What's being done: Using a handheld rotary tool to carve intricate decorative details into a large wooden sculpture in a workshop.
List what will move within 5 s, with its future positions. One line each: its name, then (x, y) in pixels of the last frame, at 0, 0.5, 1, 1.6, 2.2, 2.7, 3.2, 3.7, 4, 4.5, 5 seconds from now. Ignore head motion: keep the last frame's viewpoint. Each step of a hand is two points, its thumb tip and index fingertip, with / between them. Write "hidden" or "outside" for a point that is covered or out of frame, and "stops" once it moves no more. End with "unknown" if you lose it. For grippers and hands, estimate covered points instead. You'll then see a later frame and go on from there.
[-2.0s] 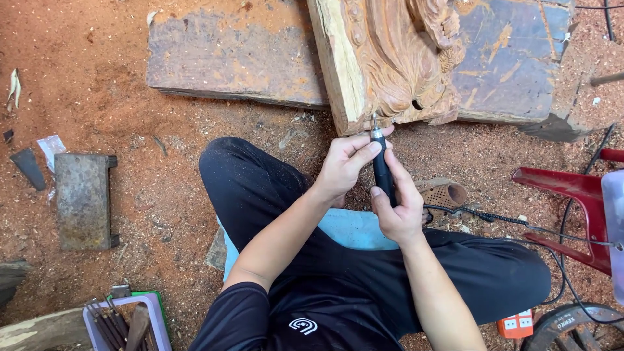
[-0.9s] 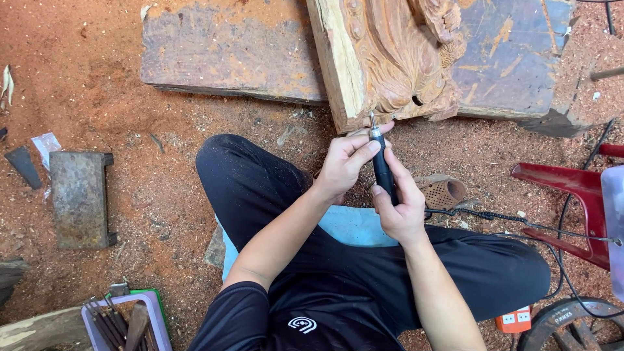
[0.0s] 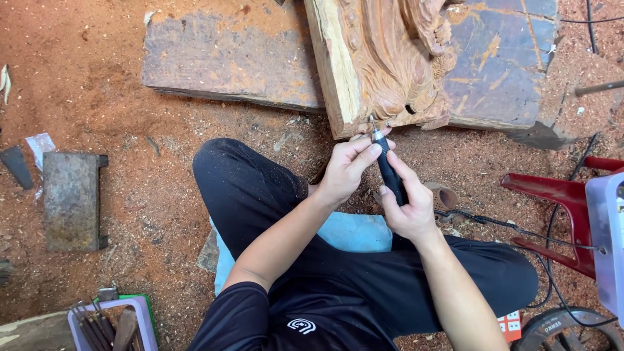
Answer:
black handheld rotary tool: (387, 169) (385, 168) (383, 167) (383, 168) (383, 169) (384, 169) (387, 172) (383, 168) (382, 168) (385, 170) (360, 173)
left hand: (379, 146)/(393, 142) (377, 146)/(392, 141) (377, 146)/(391, 143) (377, 146)/(392, 145) (376, 147)/(391, 146) (376, 147)/(391, 146) (380, 149)/(393, 145) (376, 145)/(390, 140) (375, 145)/(388, 142) (378, 150)/(392, 148) (366, 149)/(380, 150)
right hand: (385, 185)/(391, 152) (384, 184)/(388, 151) (383, 183)/(387, 152) (383, 185)/(387, 154) (382, 186)/(385, 155) (384, 186)/(386, 157) (386, 192)/(391, 156) (381, 185)/(385, 152) (380, 185)/(383, 153) (384, 188)/(385, 155) (349, 189)/(377, 155)

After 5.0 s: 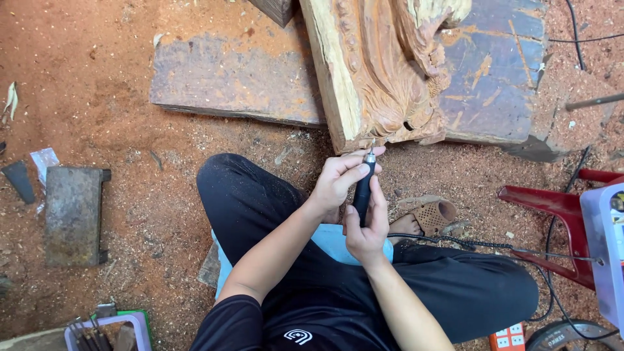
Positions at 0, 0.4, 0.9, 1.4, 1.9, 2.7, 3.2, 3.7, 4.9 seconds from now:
black handheld rotary tool: (363, 189) (362, 185) (362, 185) (362, 184) (362, 184) (364, 186) (388, 192) (394, 183) (398, 189)
left hand: (368, 166)/(382, 167) (367, 159)/(379, 161) (366, 157)/(379, 161) (366, 160)/(380, 163) (366, 162)/(379, 164) (368, 164)/(381, 165) (383, 172)/(396, 169) (384, 163)/(396, 156) (389, 169)/(404, 165)
right hand: (352, 204)/(379, 172) (352, 199)/(377, 169) (352, 199)/(375, 171) (351, 200)/(375, 172) (353, 200)/(375, 174) (355, 200)/(378, 175) (385, 209)/(396, 179) (393, 198)/(391, 172) (397, 207)/(397, 179)

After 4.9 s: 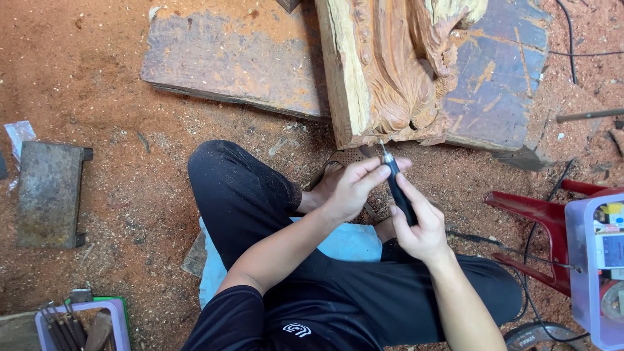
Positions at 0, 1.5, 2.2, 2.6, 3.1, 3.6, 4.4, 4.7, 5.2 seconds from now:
black handheld rotary tool: (398, 188) (409, 186) (412, 187) (412, 187) (416, 199) (368, 208) (366, 191) stops
left hand: (390, 167)/(406, 164) (388, 151)/(401, 148) (388, 153)/(404, 154) (388, 153)/(403, 153) (398, 163)/(413, 164) (382, 181)/(390, 191) (385, 157)/(391, 166) (385, 159)/(389, 170) (388, 160)/(392, 171)
right hand: (395, 206)/(397, 178) (393, 198)/(393, 169) (397, 197)/(395, 169) (397, 196)/(394, 168) (397, 214)/(403, 179) (365, 216)/(387, 179) (356, 199)/(374, 166) stops

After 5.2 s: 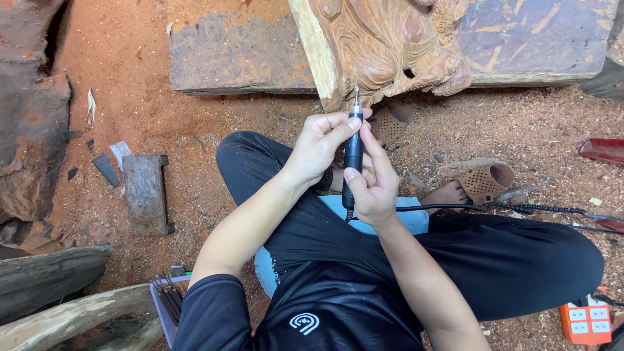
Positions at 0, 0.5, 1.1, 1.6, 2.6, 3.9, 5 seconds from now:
black handheld rotary tool: (353, 156) (353, 157) (352, 157) (352, 157) (358, 161) (362, 156) (381, 155)
left hand: (361, 117)/(369, 129) (361, 119)/(367, 132) (360, 117)/(366, 132) (358, 120)/(363, 133) (363, 128)/(362, 144) (365, 124)/(366, 140) (368, 131)/(385, 117)
right hand: (351, 167)/(367, 127) (352, 170)/(365, 133) (352, 168)/(367, 126) (352, 167)/(367, 127) (356, 175)/(370, 138) (361, 168)/(371, 130) (383, 174)/(372, 132)

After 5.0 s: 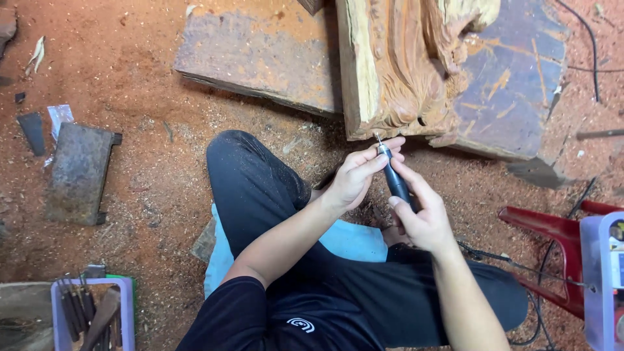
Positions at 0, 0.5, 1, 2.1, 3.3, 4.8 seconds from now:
black handheld rotary tool: (395, 179) (403, 182) (509, 167) (531, 174) (536, 190) hidden
left hand: (387, 156)/(400, 148) (399, 164)/(415, 161) (382, 264)/(384, 261) (411, 332)/(374, 319) unknown
right hand: (395, 196)/(394, 158) (401, 198)/(421, 162) (491, 182)/(526, 152) (513, 180)/(560, 156) (535, 176)/(542, 168) unknown

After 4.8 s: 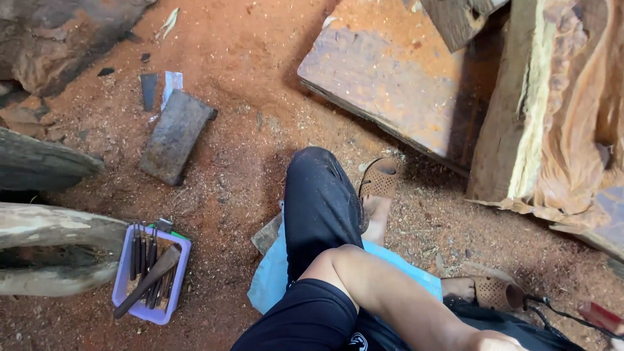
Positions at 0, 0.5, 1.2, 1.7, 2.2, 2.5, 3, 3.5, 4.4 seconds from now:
black handheld rotary tool: hidden outside outside outside outside outside outside (575, 298) (527, 296)
large carved wooden sculpture: (563, 102) (563, 102) (563, 102) (584, 108) (578, 105) stops

